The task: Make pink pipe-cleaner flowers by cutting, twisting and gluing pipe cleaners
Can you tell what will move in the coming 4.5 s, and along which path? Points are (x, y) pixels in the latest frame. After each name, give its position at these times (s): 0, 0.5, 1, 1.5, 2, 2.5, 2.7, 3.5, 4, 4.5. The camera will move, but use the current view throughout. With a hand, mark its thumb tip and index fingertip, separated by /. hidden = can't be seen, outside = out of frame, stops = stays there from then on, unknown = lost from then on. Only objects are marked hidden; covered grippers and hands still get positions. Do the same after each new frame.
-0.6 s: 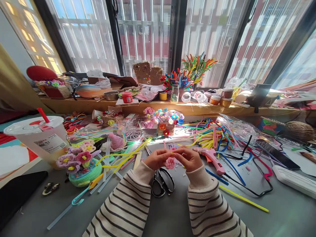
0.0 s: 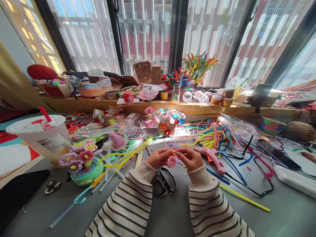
pink pipe-cleaner flower with stem: (172, 161) (172, 152) stops
left hand: (172, 151)/(173, 156) (171, 150)/(171, 147) (168, 147)/(165, 141) stops
right hand: (177, 153)/(175, 153) (182, 149)/(181, 149) (178, 150)/(177, 150) (174, 151)/(172, 150) (175, 152)/(172, 150) (175, 152)/(174, 148) (176, 152)/(176, 150) (175, 153)/(174, 153) stops

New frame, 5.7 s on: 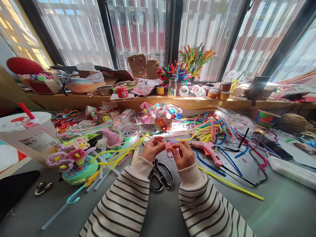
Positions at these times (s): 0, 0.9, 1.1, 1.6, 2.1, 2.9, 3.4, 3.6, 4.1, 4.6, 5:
left hand: (165, 143)/(163, 139) (165, 143)/(162, 138) (165, 143)/(163, 137) (164, 142)/(162, 139) (166, 145)/(167, 145) stops

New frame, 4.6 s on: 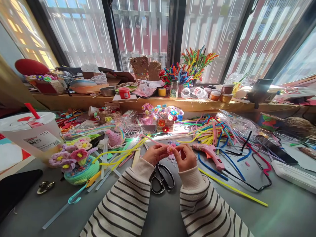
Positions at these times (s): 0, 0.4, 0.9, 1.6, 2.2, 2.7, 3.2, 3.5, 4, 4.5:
pink pipe-cleaner flower with stem: (170, 149) (171, 149) (170, 149) (170, 149) (172, 140) (172, 143) (174, 144) (182, 155) (171, 160) (168, 158)
left hand: (168, 146)/(169, 147) (169, 146)/(169, 147) (169, 147)/(169, 147) (167, 146)/(167, 144) (162, 141)/(164, 137) (167, 146)/(170, 142) (171, 149)/(175, 145) (154, 135)/(158, 134) (170, 150)/(173, 148) (169, 148)/(173, 146)
right hand: (174, 149)/(174, 151) (174, 148)/(174, 151) (173, 148)/(174, 151) (174, 148)/(173, 150) (181, 145)/(179, 144) (179, 145)/(177, 143) (181, 143)/(178, 141) (184, 141)/(181, 144) (170, 150)/(171, 159) (169, 151)/(169, 158)

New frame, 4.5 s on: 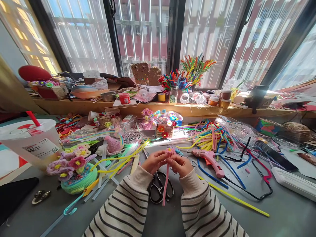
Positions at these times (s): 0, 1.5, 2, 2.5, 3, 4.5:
pink pipe-cleaner flower with stem: (168, 166) (167, 161) (159, 152) (157, 152) (160, 152) (163, 153)
small silver scissors: (193, 163) (193, 163) (186, 160) hidden hidden hidden
left hand: (168, 155)/(172, 153) (169, 156)/(170, 160) (160, 146)/(162, 146) (160, 145)/(163, 147) (164, 149)/(163, 147) (165, 150)/(169, 151)
right hand: (168, 159)/(168, 165) (166, 161)/(167, 166) (186, 159)/(188, 163) unknown

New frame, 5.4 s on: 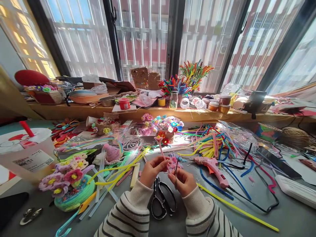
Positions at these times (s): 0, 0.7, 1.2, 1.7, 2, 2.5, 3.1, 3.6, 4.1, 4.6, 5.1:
small silver scissors: (176, 171) (171, 186) (170, 189) stops
left hand: (169, 162)/(170, 160) (164, 160)/(166, 155) (165, 161)/(168, 156) (165, 160)/(168, 156) (165, 160)/(167, 156) (160, 156)/(164, 157) (161, 156)/(165, 156) (160, 155)/(163, 158) (161, 156)/(165, 159) (165, 159)/(168, 161) (165, 159)/(167, 162)
right hand: (168, 175)/(171, 179) (167, 198)/(169, 202) (164, 205)/(171, 207) (162, 204)/(174, 204) (161, 202)/(176, 201) (161, 199)/(176, 201) (163, 198)/(176, 200) (163, 200)/(175, 204) (162, 198)/(176, 201) (162, 202)/(174, 203) (163, 202)/(175, 204)

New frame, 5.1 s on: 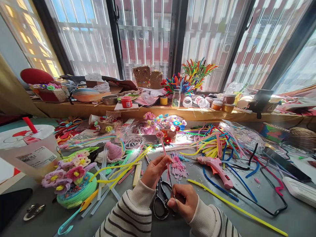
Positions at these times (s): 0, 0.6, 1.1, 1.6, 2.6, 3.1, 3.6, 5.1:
small silver scissors: (172, 188) (173, 187) (172, 186) (174, 184) (182, 167) (182, 168) (171, 190) (170, 181)
left hand: (168, 158)/(171, 161) (168, 158)/(171, 161) (168, 158)/(171, 159) (167, 157)/(169, 158) (169, 159)/(171, 162) (166, 156)/(167, 155) (163, 156)/(165, 153) (161, 155)/(163, 156)
right hand: (167, 202)/(179, 204) (167, 197)/(179, 203) (167, 197)/(180, 202) (168, 194)/(181, 200) (174, 170)/(172, 179) (173, 173)/(173, 180) (168, 200)/(169, 203) (162, 190)/(178, 193)

